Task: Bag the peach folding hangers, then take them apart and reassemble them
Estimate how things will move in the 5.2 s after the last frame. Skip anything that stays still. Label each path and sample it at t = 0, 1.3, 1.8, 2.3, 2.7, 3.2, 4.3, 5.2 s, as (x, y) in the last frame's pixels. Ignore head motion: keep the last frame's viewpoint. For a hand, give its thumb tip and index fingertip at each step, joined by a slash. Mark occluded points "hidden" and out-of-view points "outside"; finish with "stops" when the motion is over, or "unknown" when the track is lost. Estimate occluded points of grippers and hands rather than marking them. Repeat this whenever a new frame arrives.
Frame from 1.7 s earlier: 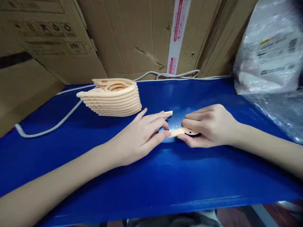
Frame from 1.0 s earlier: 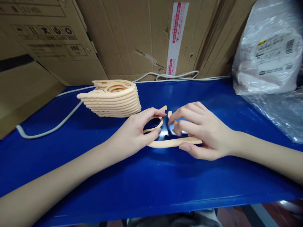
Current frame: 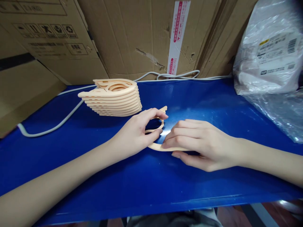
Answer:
peach folding hanger: (160, 137) (159, 131) (160, 132) (162, 131) (169, 131) (171, 133) (166, 124) (168, 121)
left hand: (161, 129)/(168, 121) (156, 120)/(166, 119) (156, 127)/(166, 120) (149, 123)/(166, 121) (154, 127)/(168, 121) (170, 149)/(171, 119) (166, 138)/(165, 112) (169, 138)/(167, 108)
right hand: (175, 153)/(165, 150) (180, 134)/(174, 140) (179, 133)/(176, 138) (181, 127)/(177, 131) (178, 120)/(178, 123) (179, 119)/(179, 121) (175, 118)/(183, 118) (182, 107)/(181, 125)

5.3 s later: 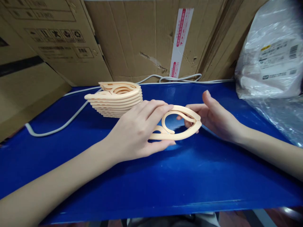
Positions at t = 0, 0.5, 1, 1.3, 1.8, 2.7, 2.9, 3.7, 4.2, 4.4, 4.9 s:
peach folding hanger: (172, 124) (123, 71) (115, 84) (115, 85) (115, 85) (114, 87) stops
left hand: (173, 140)/(173, 110) (116, 79)/(119, 54) (113, 89)/(115, 72) (115, 91)/(116, 76) (114, 93)/(117, 76) (95, 98)/(105, 74) (98, 101)/(105, 75) (92, 73)/(101, 69) (97, 80)/(103, 74) (99, 83)/(102, 79) (101, 82)/(100, 80)
right hand: (197, 93)/(188, 124) (174, 128)/(168, 116) stops

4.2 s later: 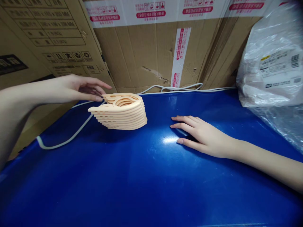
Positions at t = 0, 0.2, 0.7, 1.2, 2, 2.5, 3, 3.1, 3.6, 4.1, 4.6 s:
clear plastic bag: (283, 126) (283, 126) (283, 126) (283, 126) (283, 126) (281, 129) (278, 134) (277, 135) (224, 195) (220, 200) (219, 203)
left hand: (104, 99)/(109, 90) (106, 101)/(108, 95) (107, 100)/(106, 96) (157, 129)/(164, 118) (177, 153)/(176, 132) (175, 154)/(175, 133) (177, 155)/(177, 134) (180, 157)/(182, 133) (179, 152)/(177, 127) (178, 154)/(180, 130) (183, 155)/(181, 140)

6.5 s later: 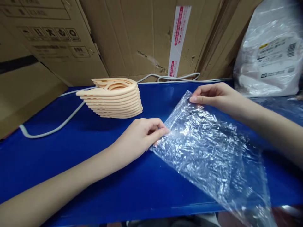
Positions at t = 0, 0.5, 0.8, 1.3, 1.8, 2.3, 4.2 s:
clear plastic bag: (211, 151) (208, 138) (193, 122) (192, 122) (191, 122) (189, 120) (194, 124)
left hand: (171, 131)/(167, 138) (155, 131)/(162, 121) (162, 134)/(150, 134) (171, 144)/(171, 126) (172, 146)/(171, 124) (171, 146)/(170, 125) (167, 145)/(184, 122)
right hand: (186, 102)/(194, 106) (196, 92)/(196, 94) (206, 97)/(216, 99) (193, 104)/(204, 116) (198, 112)/(205, 123) (209, 134)/(200, 131) (211, 131)/(192, 108)

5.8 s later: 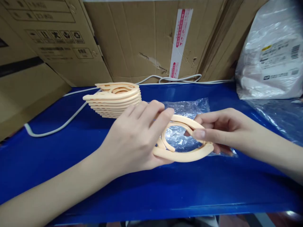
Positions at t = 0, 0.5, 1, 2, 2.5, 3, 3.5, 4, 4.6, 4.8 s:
peach folding hanger: (179, 139) (182, 128) (182, 128) (182, 127) (195, 117) (192, 117) (190, 116) (171, 115) (166, 115) (168, 114)
clear plastic bag: (194, 126) (194, 126) (194, 126) (194, 126) (194, 126) (186, 130) (187, 130) (185, 130) (187, 129) (189, 130)
left hand: (181, 152)/(173, 114) (176, 157)/(168, 106) (175, 155)/(168, 106) (180, 152)/(168, 106) (180, 154)/(170, 98) (176, 159)/(170, 110) (175, 157)/(180, 127) (177, 160)/(186, 140) (178, 161)/(191, 144) (169, 146)/(186, 136)

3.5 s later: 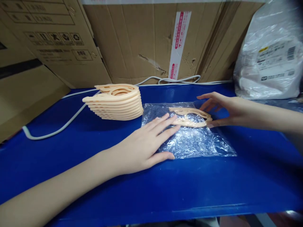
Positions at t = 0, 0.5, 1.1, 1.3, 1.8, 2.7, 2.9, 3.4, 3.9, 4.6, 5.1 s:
peach folding hanger: (189, 117) (171, 117) (166, 117) stops
peach folding hanger: (114, 93) (114, 93) (114, 93) (114, 93) (114, 93) (114, 93) (114, 93) (114, 93) (114, 93) (116, 93) (118, 85)
left hand: (176, 159)/(180, 128) (178, 162)/(186, 141) (179, 163)/(191, 146) (169, 148)/(186, 137) (170, 147)/(181, 133) (167, 147)/(181, 134) (167, 146)/(181, 134) (167, 146)/(180, 133) (166, 139)/(175, 120) (127, 100)/(120, 77) (126, 96)/(118, 71)
right hand: (204, 123)/(195, 101) (189, 122)/(186, 100) (189, 123)/(187, 94) (196, 121)/(191, 94) (200, 120)/(187, 100) (201, 125)/(185, 104) (200, 125)/(185, 104) (200, 124)/(185, 105) (201, 121)/(187, 103) (203, 114)/(193, 101) (204, 111)/(194, 99)

